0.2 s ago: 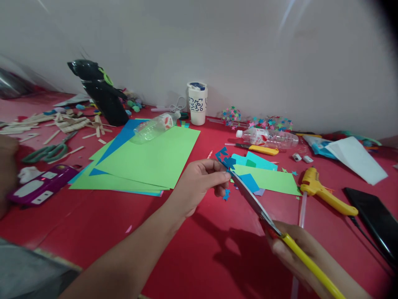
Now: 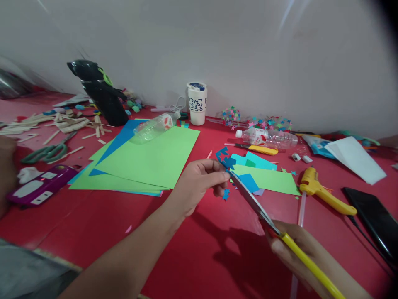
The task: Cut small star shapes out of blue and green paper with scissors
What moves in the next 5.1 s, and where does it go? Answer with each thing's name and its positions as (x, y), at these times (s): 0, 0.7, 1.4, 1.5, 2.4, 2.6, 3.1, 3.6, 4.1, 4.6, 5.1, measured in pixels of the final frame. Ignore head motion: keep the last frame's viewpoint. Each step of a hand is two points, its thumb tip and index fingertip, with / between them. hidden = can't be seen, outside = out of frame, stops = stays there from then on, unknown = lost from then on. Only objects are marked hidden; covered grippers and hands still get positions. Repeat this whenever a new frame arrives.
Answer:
scissors with yellow and red handles: (274, 228) (275, 229) (275, 231) (275, 231) (273, 228) (287, 214) (299, 200) (281, 204) (278, 199) (278, 197) (278, 193)
blue paper scrap with star cutouts: (225, 159) (228, 161) (234, 167) (234, 167) (241, 175) (247, 186) (247, 186) (247, 186) (217, 167) (226, 162) (217, 157)
left hand: (230, 175)/(225, 179) (233, 172)/(230, 176) (234, 177)/(231, 181) (233, 177)/(231, 181) (232, 175)/(230, 177) (241, 190)/(239, 191) (230, 190)/(230, 193) (242, 198)/(238, 198) (210, 168)/(207, 167) (218, 173)/(221, 162) (210, 172)/(217, 170)
right hand: (269, 240)/(275, 254) (274, 241)/(273, 258) (274, 244)/(278, 260) (274, 243)/(278, 260) (268, 236)/(278, 255) (274, 223)/(279, 238) (276, 208)/(289, 229) (265, 213)/(280, 224) (263, 207)/(277, 220) (265, 202)/(277, 215) (265, 199)/(277, 212)

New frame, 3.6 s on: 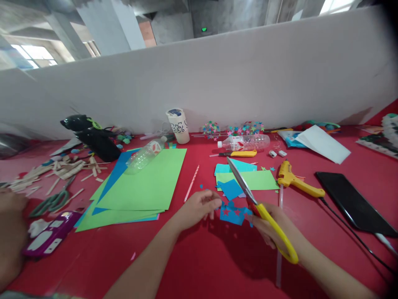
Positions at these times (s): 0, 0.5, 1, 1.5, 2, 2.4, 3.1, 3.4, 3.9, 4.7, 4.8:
scissors with yellow and red handles: (255, 203) (253, 199) (255, 196) (256, 192) (266, 180) (269, 179) (265, 181) stops
blue paper scrap with star cutouts: (234, 214) (200, 184) (205, 183) (196, 182) (198, 185) (190, 180) stops
small blue paper square: (231, 189) (231, 189) (231, 189) (231, 189) (231, 189) (233, 185) (209, 174) stops
left hand: (223, 207)/(223, 206) (197, 184)/(195, 184) (205, 187)/(206, 175) (198, 187)/(205, 183) (206, 186)/(207, 177) (230, 192)/(228, 193) (210, 180)/(208, 176) (229, 194)/(227, 193) (227, 193)/(230, 181) (228, 193)/(228, 197) (228, 193)/(228, 197)
right hand: (244, 214)/(257, 222) (241, 210)/(256, 218) (245, 205)/(257, 214) (245, 201)/(257, 211) (256, 190)/(267, 202) (258, 190)/(268, 199) (255, 192)/(265, 201) stops

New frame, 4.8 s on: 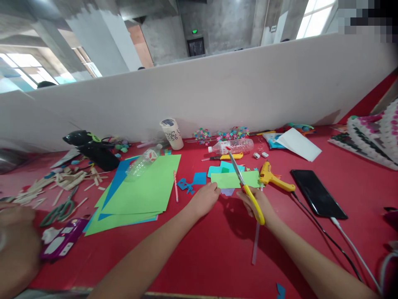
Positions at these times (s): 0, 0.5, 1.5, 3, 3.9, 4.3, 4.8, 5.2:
pink pencil: (176, 186) (176, 186) (245, 212) (241, 205) (237, 197) (235, 198) (237, 202) (235, 197)
small blue paper square: (200, 179) (200, 179) (201, 179) (211, 203) (224, 209) (224, 209) stops
left hand: (217, 193)/(218, 197) (203, 187)/(204, 185) (199, 185)/(200, 180) (211, 203)/(215, 199) (245, 247)/(235, 223) (245, 247)/(233, 222) (239, 242)/(231, 222) (238, 239)/(231, 223)
right hand: (236, 193)/(245, 200) (248, 192)/(249, 190) (237, 196)/(236, 199) (226, 201)/(226, 196) (228, 199)/(228, 202) (226, 205)/(225, 204) (227, 206)/(226, 206) (227, 207)/(227, 209)

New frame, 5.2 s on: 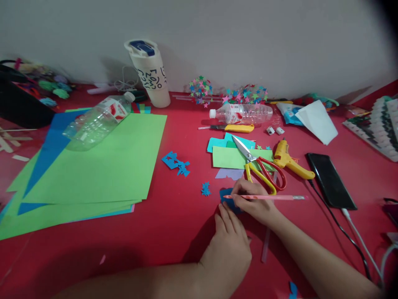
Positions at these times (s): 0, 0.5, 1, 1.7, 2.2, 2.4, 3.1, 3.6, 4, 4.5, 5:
pink pencil: (266, 197) (266, 198) (267, 199) (269, 201) (264, 201) (264, 203) (272, 203) (269, 207) (268, 207) (269, 198) (276, 197)

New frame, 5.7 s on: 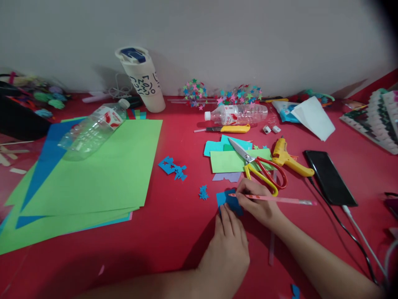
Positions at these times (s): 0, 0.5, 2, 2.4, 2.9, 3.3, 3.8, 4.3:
pink pencil: (273, 199) (275, 200) (273, 205) (278, 204) (276, 209) (274, 209) (276, 205) (283, 213)
left hand: (245, 238)/(237, 217) (244, 238)/(237, 219) (244, 238)/(237, 219) (243, 237)/(237, 218) (244, 238)/(237, 217) (244, 237)/(237, 216) (240, 237)/(236, 218) (236, 240)/(236, 221)
right hand: (238, 195)/(241, 200) (240, 195)/(243, 200) (237, 197)/(240, 203) (242, 196)/(246, 201) (239, 200)/(243, 205) (238, 202)/(242, 207) (241, 189)/(241, 192) (239, 192)/(240, 196)

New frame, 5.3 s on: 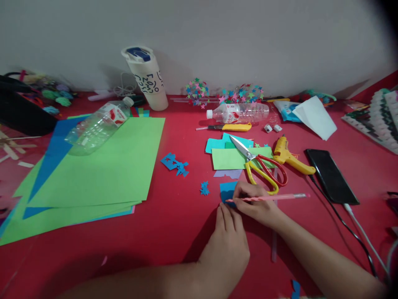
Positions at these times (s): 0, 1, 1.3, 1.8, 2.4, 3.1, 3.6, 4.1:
pink pencil: (268, 198) (272, 199) (272, 199) (270, 201) (267, 204) (275, 202) (273, 206) (270, 206)

